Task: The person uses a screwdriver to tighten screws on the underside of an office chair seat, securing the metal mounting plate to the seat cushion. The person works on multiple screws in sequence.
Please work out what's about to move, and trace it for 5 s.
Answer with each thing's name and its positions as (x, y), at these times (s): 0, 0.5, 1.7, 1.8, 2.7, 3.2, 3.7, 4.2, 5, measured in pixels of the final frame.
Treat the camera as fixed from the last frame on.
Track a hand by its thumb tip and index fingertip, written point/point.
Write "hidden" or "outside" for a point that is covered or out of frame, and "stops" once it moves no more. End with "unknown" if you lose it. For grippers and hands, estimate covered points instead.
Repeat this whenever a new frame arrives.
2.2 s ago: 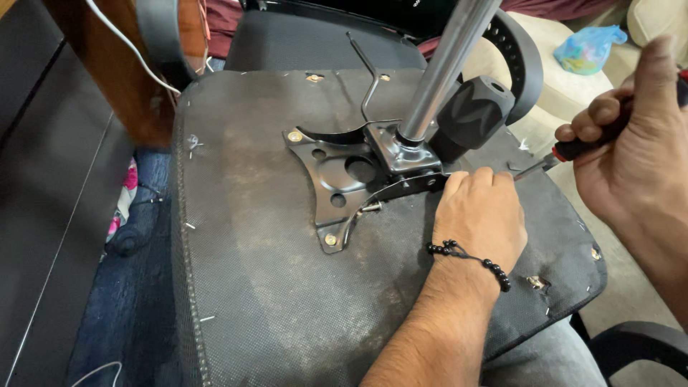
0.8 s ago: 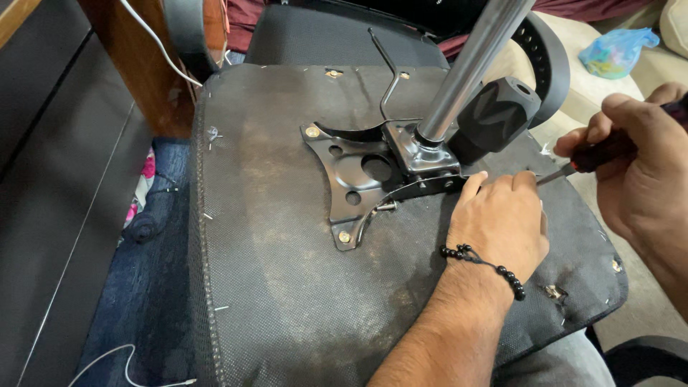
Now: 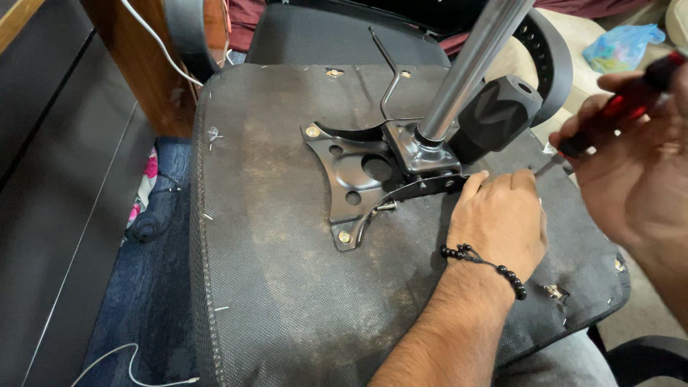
red and black screwdriver: (604, 121) (619, 141) (619, 147) (619, 139) (618, 147) (605, 128) (611, 146) (611, 143) (613, 151)
left hand: (538, 208)/(526, 192) (538, 208)/(525, 195) (538, 213)/(527, 195) (538, 212)/(527, 193) (539, 206)/(528, 186) (536, 215)/(526, 192) (540, 209)/(528, 192) (546, 200)/(528, 194) (552, 190)/(529, 197)
right hand: (679, 97)/(614, 105) (656, 86)/(637, 112) (685, 84)/(640, 132) (686, 87)/(636, 125) (658, 87)/(618, 138) (649, 103)/(620, 107) (619, 107)/(619, 115) (680, 96)/(665, 73) (653, 106)/(635, 114)

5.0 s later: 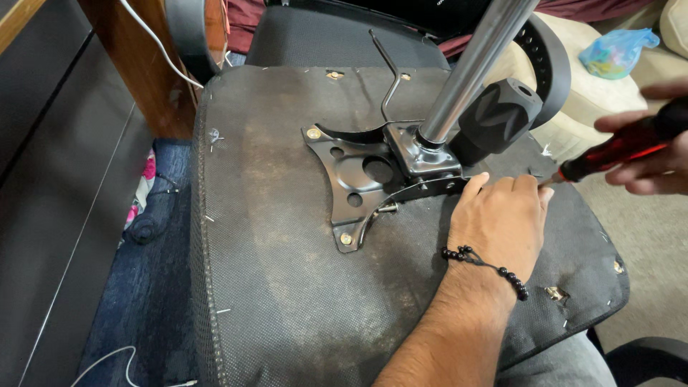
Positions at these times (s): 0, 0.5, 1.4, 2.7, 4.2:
red and black screwdriver: (611, 153) (612, 155) (620, 166) (618, 155) (599, 142)
left hand: (551, 191)/(528, 198) (542, 197)/(529, 194) (553, 195)/(531, 200) (541, 207)/(530, 201) (536, 208)/(525, 196)
right hand: (650, 108)/(632, 116) (646, 130)/(636, 104) (665, 138)/(655, 95) (664, 100)/(651, 116) (685, 82)/(654, 94)

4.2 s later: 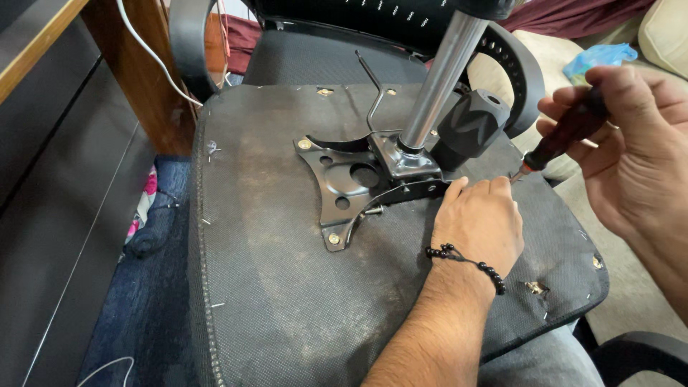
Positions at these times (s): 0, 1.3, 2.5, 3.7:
red and black screwdriver: (559, 138) (553, 138) (552, 149) (531, 193)
left hand: (513, 203)/(503, 193) (519, 199)/(501, 194) (534, 196)/(510, 165) (474, 98)/(432, 82)
right hand: (624, 81)/(603, 94) (621, 107)/(575, 128) (532, 87)/(506, 91) (534, 113)/(510, 122)

